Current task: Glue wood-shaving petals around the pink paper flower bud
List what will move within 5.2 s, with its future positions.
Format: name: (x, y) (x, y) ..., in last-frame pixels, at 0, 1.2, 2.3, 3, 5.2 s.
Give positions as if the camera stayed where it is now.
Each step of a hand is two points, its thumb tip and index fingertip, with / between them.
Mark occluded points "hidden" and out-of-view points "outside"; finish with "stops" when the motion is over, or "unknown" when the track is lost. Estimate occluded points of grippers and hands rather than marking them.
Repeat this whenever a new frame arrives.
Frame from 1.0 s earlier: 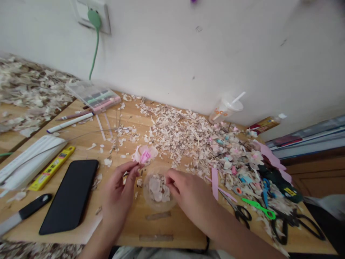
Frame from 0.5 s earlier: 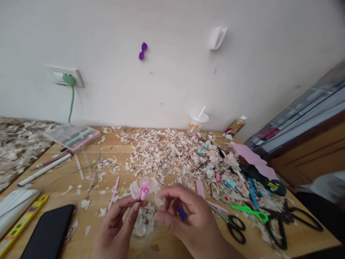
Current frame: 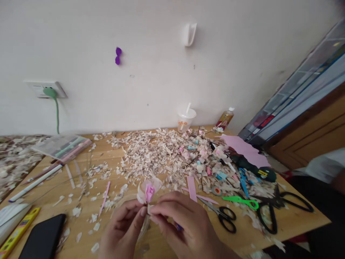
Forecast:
pink paper flower on a stem: (149, 191) (152, 187) (151, 188) (154, 190) (147, 203)
pale wood-shaving petal: (151, 209) (154, 200) (155, 197) hidden (156, 209)
left hand: (148, 209)/(146, 205) (151, 204)/(147, 202) (149, 203)/(145, 202) (155, 204)/(148, 203) (154, 207)/(146, 202)
right hand: (157, 216)/(149, 215) (159, 206)/(156, 211) (163, 201)/(157, 207) (163, 204)/(154, 204) (176, 205)/(164, 210)

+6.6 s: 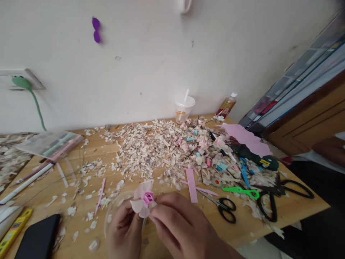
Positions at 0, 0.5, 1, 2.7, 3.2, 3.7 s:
pink paper flower on a stem: (147, 199) (150, 200) (152, 203) (107, 188) (106, 191) (109, 192)
left hand: (150, 206)/(145, 198) (151, 206)/(146, 195) (150, 206)/(145, 197) (95, 208)/(99, 201) (93, 210)/(97, 203) (96, 212)/(98, 204)

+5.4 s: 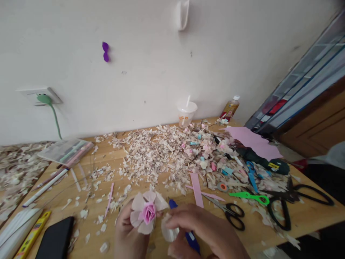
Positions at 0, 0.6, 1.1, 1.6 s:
pink paper flower on a stem: (148, 212) outside outside outside
left hand: (157, 210)/(153, 210) (144, 234)/(149, 237) (134, 252)/(156, 248) (135, 247)/(152, 245)
right hand: (173, 238)/(167, 232) (190, 234)/(175, 236) (178, 245)/outside (172, 251)/outside

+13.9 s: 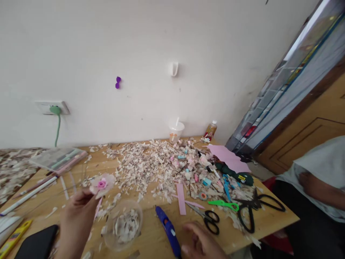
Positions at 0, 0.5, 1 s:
pink paper flower on a stem: (102, 184) (101, 199) (101, 213)
right hand: (184, 245)/(182, 229) (166, 246)/(166, 227) (174, 257)/(173, 228)

